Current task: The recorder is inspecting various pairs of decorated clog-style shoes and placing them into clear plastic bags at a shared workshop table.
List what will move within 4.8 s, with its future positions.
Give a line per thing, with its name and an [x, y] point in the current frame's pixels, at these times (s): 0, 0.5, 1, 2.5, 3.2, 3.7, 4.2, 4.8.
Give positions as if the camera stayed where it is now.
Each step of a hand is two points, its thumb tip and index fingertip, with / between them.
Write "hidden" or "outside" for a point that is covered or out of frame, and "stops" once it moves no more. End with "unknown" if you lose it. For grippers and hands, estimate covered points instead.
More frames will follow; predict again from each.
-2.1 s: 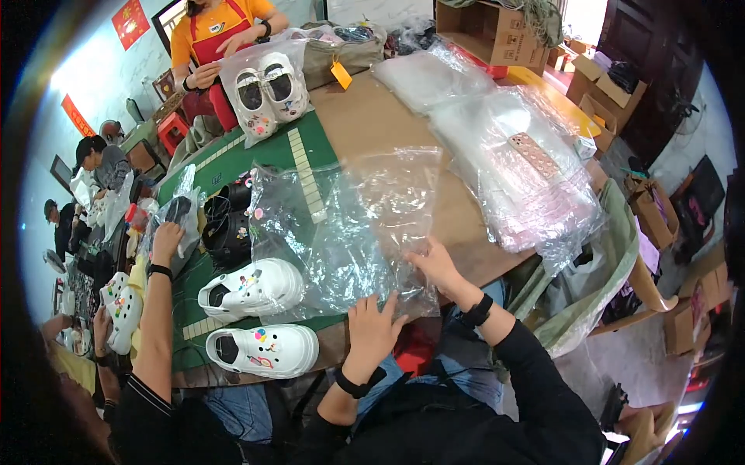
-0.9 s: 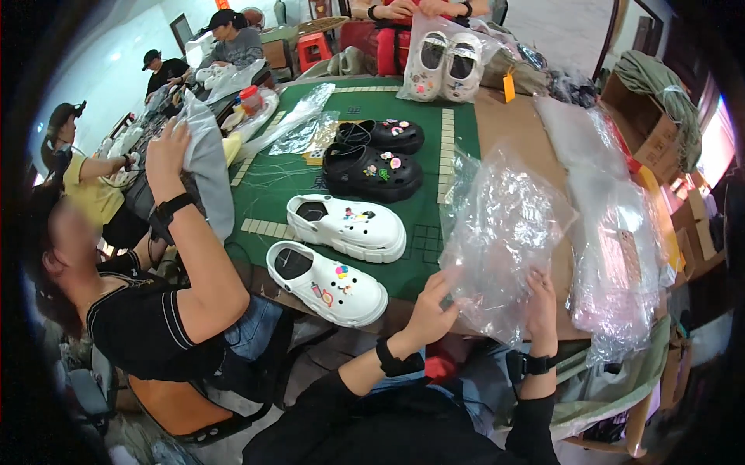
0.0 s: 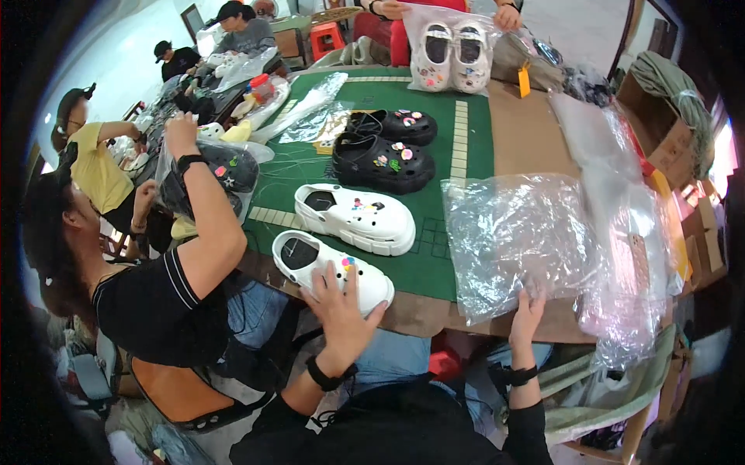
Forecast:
clear plastic bag: [518, 242] [521, 245] [500, 246] [518, 253] [481, 235] [479, 231] stops
white clog with colorful flower charm: [333, 272] [337, 260] [337, 236] [337, 247] stops
left hand: [380, 305]/[354, 267] [383, 291]/[347, 249] [380, 263]/[349, 221] [477, 337]/[495, 313] [436, 307]/[427, 279] [434, 303]/[421, 288] [440, 307]/[441, 287] [439, 307]/[438, 281]
right hand: [525, 290]/[537, 278] [529, 293]/[545, 284] [511, 293]/[516, 281] [545, 326]/[568, 302] [458, 330]/[472, 302] [477, 314]/[499, 285] [476, 309]/[492, 292] [485, 309]/[490, 296]

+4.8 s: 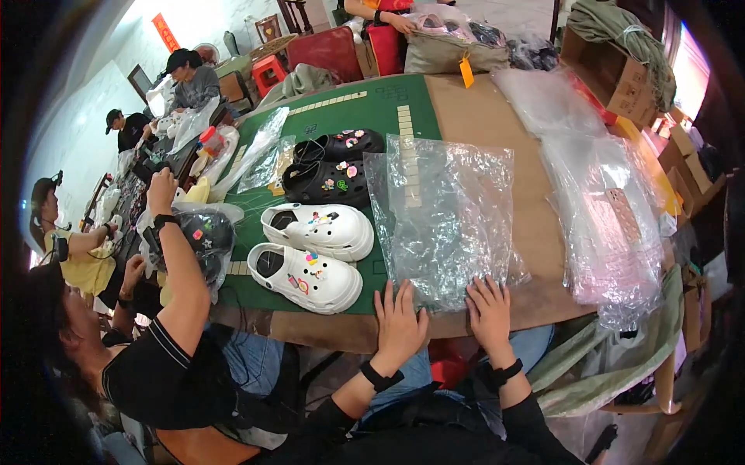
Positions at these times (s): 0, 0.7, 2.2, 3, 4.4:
clear plastic bag: [445, 223] [434, 222] [468, 233] [468, 233] [459, 237]
left hand: [421, 312]/[412, 286] [410, 306]/[409, 293] [421, 311]/[419, 283] [425, 310]/[427, 287] [421, 311]/[428, 288]
right hand: [470, 302]/[471, 288] [498, 294]/[497, 275] [427, 330]/[425, 304] [428, 326]/[429, 299] [426, 321]/[431, 296]

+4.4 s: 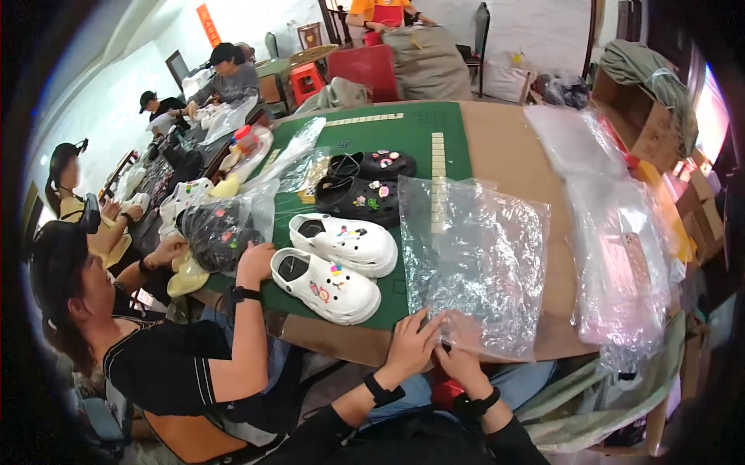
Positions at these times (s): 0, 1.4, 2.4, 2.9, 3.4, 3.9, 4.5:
clear plastic bag: [477, 267] [478, 267] [477, 269] [478, 269] [478, 266] [475, 271] [516, 262]
left hand: [433, 333]/[443, 313] [441, 336]/[448, 315] [444, 335]/[448, 315] [444, 335]/[448, 314] [440, 335]/[448, 315] [424, 327]/[430, 306] [430, 336]/[434, 317]
right hand: [436, 343]/[443, 321] [437, 343]/[442, 318] [438, 343]/[444, 317] [438, 343]/[445, 316] [440, 343]/[446, 318] [444, 345]/[443, 323] [502, 317]/[487, 309]

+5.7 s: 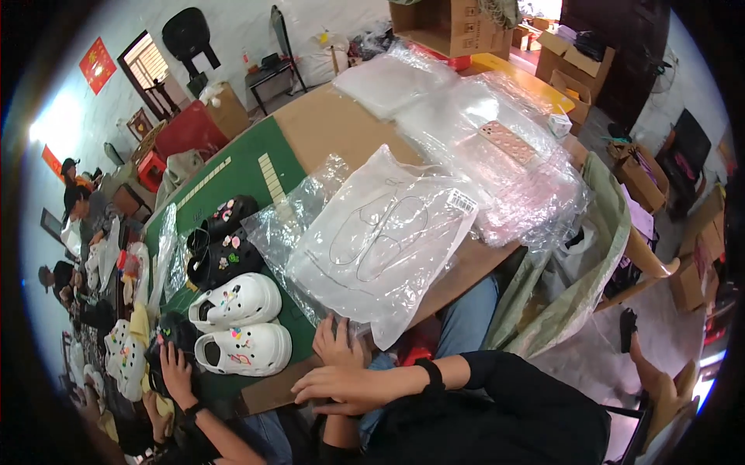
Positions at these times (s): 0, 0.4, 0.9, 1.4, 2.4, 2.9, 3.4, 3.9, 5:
white shoe bag with printed outline: [382, 242] [384, 237] [382, 228] [384, 246] [361, 229] [345, 245] [353, 240] [358, 240] [350, 248]
left hand: [353, 335]/[343, 318] [355, 335]/[347, 318] [359, 333]/[349, 317] [362, 334]/[351, 320] [375, 340]/[362, 320] [373, 340]/[357, 319] [352, 350]/[329, 331] [374, 337]/[362, 317] [355, 333]/[350, 316]
right hand: [319, 415]/[299, 401] [387, 333]/[368, 290] [349, 279]/[347, 268] [362, 328]/[351, 283] [332, 279]/[329, 251] [364, 315]/[352, 288] [358, 323]/[352, 290] [388, 327]/[374, 306] [377, 345]/[377, 339]

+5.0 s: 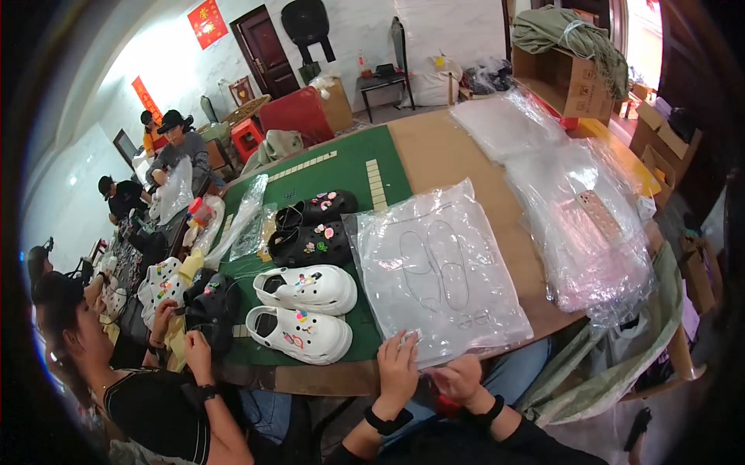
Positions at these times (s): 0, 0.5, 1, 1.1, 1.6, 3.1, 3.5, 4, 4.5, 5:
white shoe bag with printed outline: [436, 273] [450, 267] [449, 275] [450, 274] [435, 276] [429, 281] [421, 270] [431, 284] [472, 319] [472, 319]
left hand: [414, 352]/[416, 336] [416, 349]/[420, 331] [440, 362]/[453, 347] [445, 365]/[455, 349] [418, 355]/[403, 327] [421, 357]/[409, 337] [414, 353]/[390, 331] [425, 356]/[422, 328] [436, 356]/[434, 335] [435, 361]/[436, 349]
right hand: [432, 369]/[437, 363] [424, 361]/[417, 342] [430, 341]/[428, 307] [426, 331]/[427, 292] [419, 347]/[410, 317] [444, 396]/[425, 353] [470, 332]/[453, 306] [420, 383]/[398, 357] [328, 346]/[290, 319] [317, 340]/[283, 312]

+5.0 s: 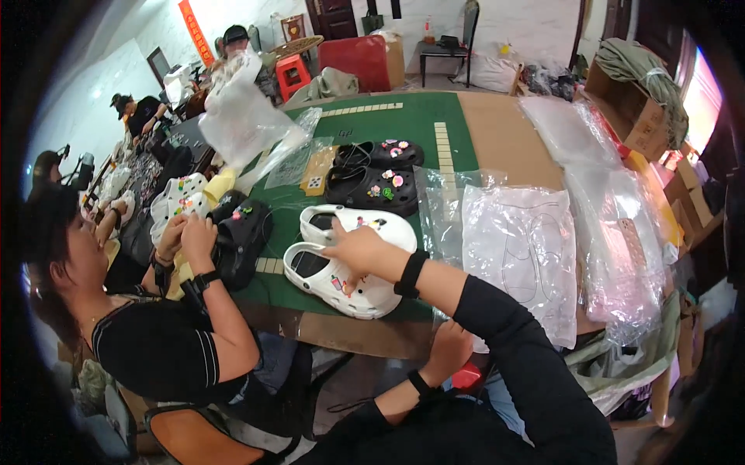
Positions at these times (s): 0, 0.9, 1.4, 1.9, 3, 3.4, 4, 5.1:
white shoe bag with printed outline: [518, 256] [518, 256] [518, 256] [518, 256] [518, 256] [518, 256] [490, 238] [511, 244]
white clog with colorful flower charm: [340, 281] [342, 274] [541, 177] [545, 225] [536, 224] [549, 210] [569, 257] [513, 339]
white clog with cartoon charms: [361, 229] [375, 187] [498, 223] [506, 249] [496, 248] [507, 237] [537, 322] [503, 392]
left hand: [470, 335]/[474, 324] [465, 335]/[469, 313] [457, 337]/[465, 308] [458, 337]/[464, 307] [459, 336]/[460, 306] [459, 332]/[464, 311] [465, 328]/[454, 321] [464, 288]/[457, 285]
right hand: [357, 291]/[326, 253] [376, 290]/[391, 257] [551, 191]/[536, 187] [537, 230]/[533, 217] [515, 237]/[523, 238] [534, 234]/[538, 234] [580, 309]/[578, 287] [528, 379]/[523, 361]

